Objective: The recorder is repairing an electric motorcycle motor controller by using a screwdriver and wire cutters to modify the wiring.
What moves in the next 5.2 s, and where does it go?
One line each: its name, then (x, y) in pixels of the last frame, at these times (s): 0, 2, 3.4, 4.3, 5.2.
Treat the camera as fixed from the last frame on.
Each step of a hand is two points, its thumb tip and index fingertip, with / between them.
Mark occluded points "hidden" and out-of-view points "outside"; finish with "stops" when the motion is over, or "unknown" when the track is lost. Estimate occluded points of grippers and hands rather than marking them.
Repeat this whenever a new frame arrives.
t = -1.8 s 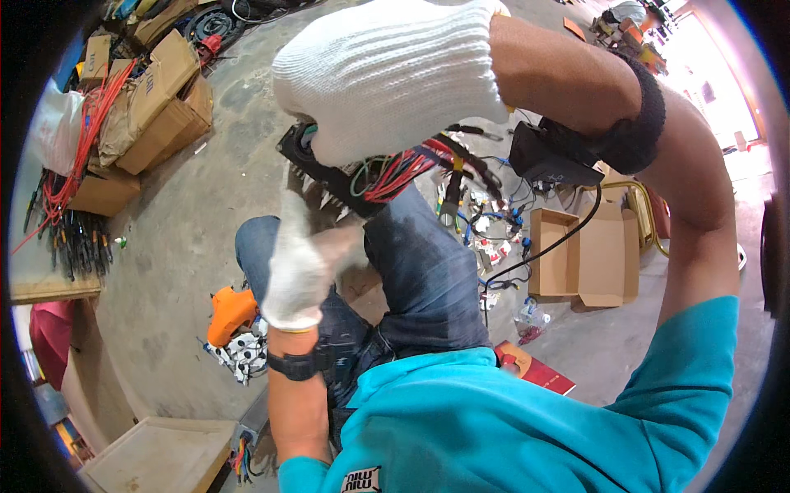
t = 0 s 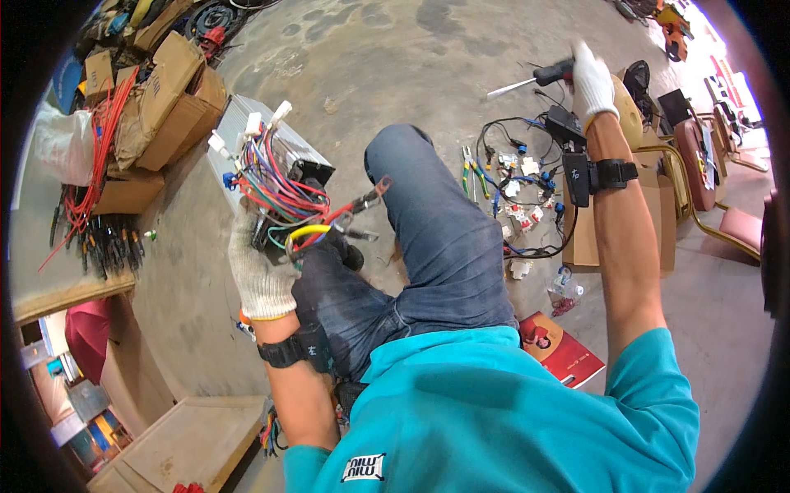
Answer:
silver motor controller with colored wires: (265, 166) (269, 160) (256, 161) (256, 162) (247, 162)
black and red screwdriver: (543, 76) (397, 162) (377, 206) (377, 203) (374, 190)
left hand: (243, 203)/(263, 188) (252, 188)/(265, 174) (245, 195)/(256, 181) stops
right hand: (573, 42)/(570, 58) (397, 159)/(393, 170) (389, 226)/(387, 222) (393, 229)/(395, 200) (397, 221)/(401, 189)

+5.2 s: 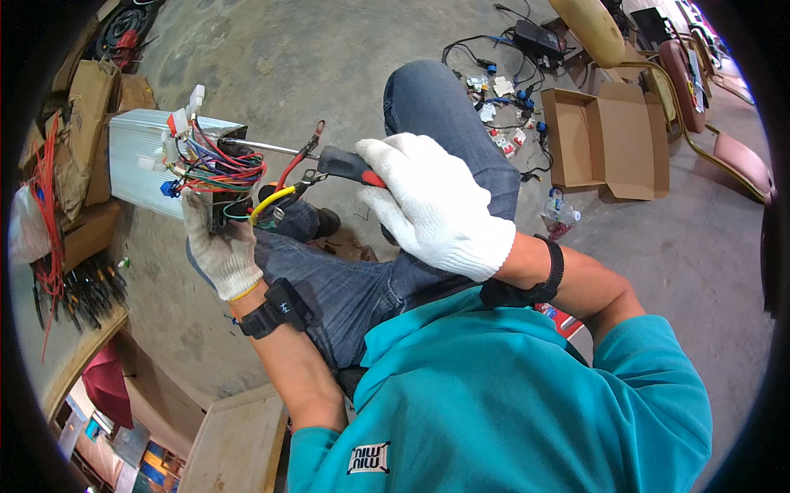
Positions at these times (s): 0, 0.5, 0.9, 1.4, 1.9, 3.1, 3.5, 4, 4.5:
black and red screwdriver: (331, 161) (325, 168) (316, 165) (321, 158) (325, 155) (307, 163) (304, 171) (311, 162) (307, 155)
left hand: (183, 205)/(191, 180) (186, 207)/(194, 183) (183, 207)/(188, 182) (186, 202)/(190, 178) (187, 206)/(194, 178) (182, 216)/(188, 189) (177, 224)/(185, 190) (184, 220)/(195, 188) (180, 215)/(190, 183)
right hand: (370, 195)/(366, 152) (364, 214)/(353, 158) (337, 175)/(343, 193) (347, 176)/(350, 184) (362, 187)/(357, 147) (355, 202)/(331, 147) (338, 178)/(339, 199) (342, 176)/(340, 139) (342, 196)/(338, 149)

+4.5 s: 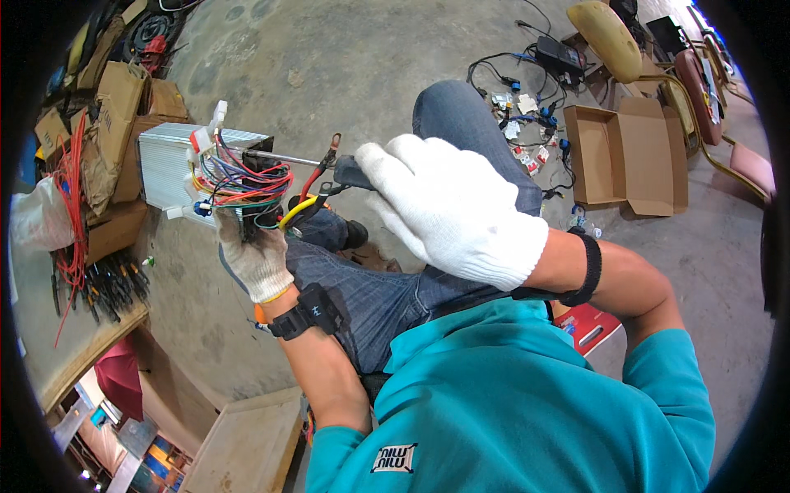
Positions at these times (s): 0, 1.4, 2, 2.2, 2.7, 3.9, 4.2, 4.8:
silver motor controller with colored wires: (207, 173) (224, 166) (221, 166) (224, 165) (232, 167) (250, 154) (244, 158) (244, 159)
black and red screwdriver: (346, 170) (368, 152) (371, 146) (364, 148) (352, 157) (306, 217) (306, 215) (339, 179)
left hand: (214, 219)/(224, 189) (239, 184)/(246, 166) (241, 182)/(249, 164) (244, 181)/(253, 164) (235, 183)/(248, 165) (223, 180)/(253, 145) (221, 185)/(248, 150) (223, 184)/(250, 152)
right hand: (377, 210)/(375, 166) (387, 169)/(384, 140) (390, 173)/(391, 143) (376, 163)/(386, 150) (366, 154)/(382, 178) (323, 229)/(343, 210) (329, 228)/(334, 202) (373, 198)/(353, 165)

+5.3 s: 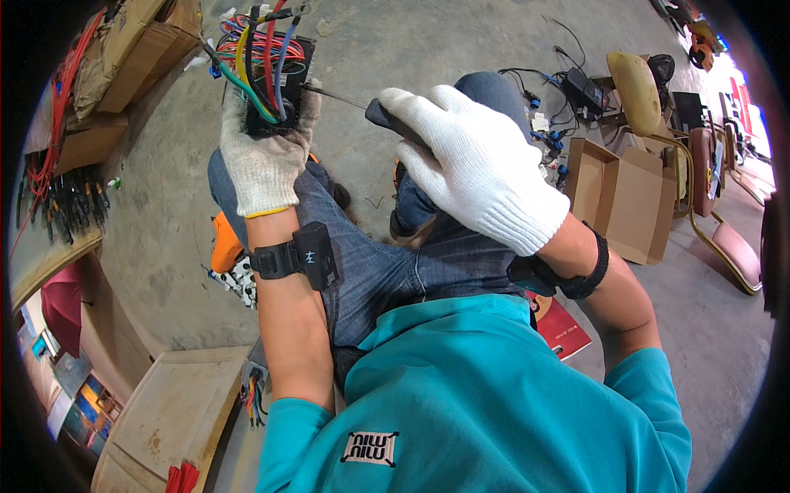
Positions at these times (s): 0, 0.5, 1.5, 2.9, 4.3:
black and red screwdriver: (379, 112) (373, 109) (370, 89) (370, 91) (369, 76)
left hand: (233, 97)/(269, 73) (238, 91)/(271, 73) (229, 88)/(254, 65) (225, 91)/(251, 68) (226, 94)/(263, 74)
right hand: (408, 143)/(398, 108) (405, 136)/(391, 102) (398, 110)/(411, 65) (382, 122)/(402, 60) (396, 117)/(401, 56)

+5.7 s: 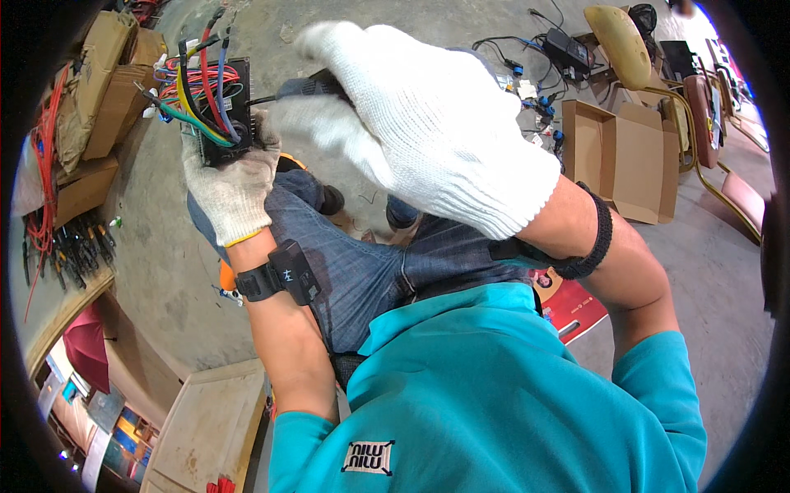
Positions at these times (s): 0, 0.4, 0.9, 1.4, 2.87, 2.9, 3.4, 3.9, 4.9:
black and red screwdriver: (296, 90) (302, 84) (275, 96) (303, 77) (329, 130) (334, 131) (285, 141) (278, 133) (305, 110)
right hand: (318, 120)/(327, 68) (320, 95)/(314, 22) (336, 102)/(333, 53) (333, 106)/(319, 61) (258, 101)/(281, 92) (262, 100)/(284, 88) (263, 153)/(261, 136) (257, 146)/(250, 129) (275, 132)/(274, 117)

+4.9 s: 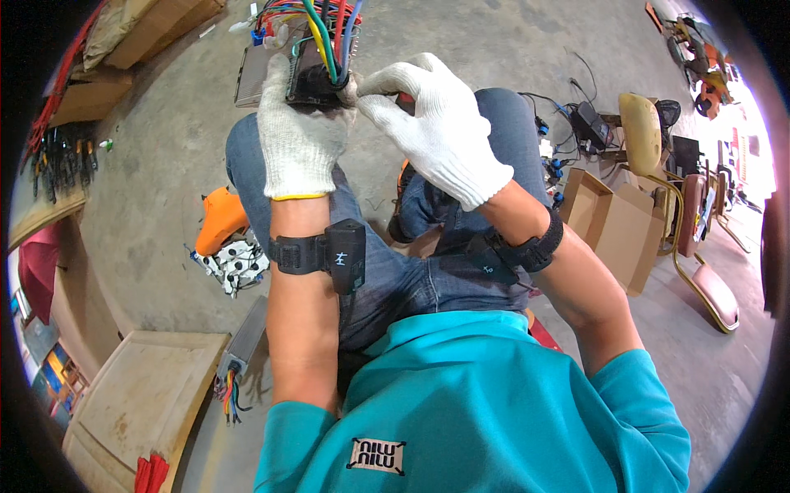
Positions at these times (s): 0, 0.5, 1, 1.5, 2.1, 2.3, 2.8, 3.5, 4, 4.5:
silver motor controller with colored wires: (299, 64) (300, 62) (295, 66) (288, 67) (284, 64) (283, 64) (283, 65) (286, 65) stops
black and red screwdriver: (405, 100) (390, 107) (364, 114) hidden hidden hidden hidden hidden hidden hidden
left hand: (271, 66)/(308, 50) (272, 65)/(312, 49) (280, 57)/(317, 50) (290, 57)/(329, 48) (299, 52)/(339, 49) (298, 50)/(342, 51) (296, 51)/(344, 48) (302, 51)/(349, 45) stops
right hand: (368, 107)/(369, 92) (363, 112)/(363, 102) (330, 118)/(334, 103) (325, 99)/(330, 84) (332, 94)/(337, 83) (332, 89)/(338, 80) (331, 91)/(340, 81) (334, 89)/(340, 80) (329, 91)/(345, 78) (328, 88)/(339, 78)

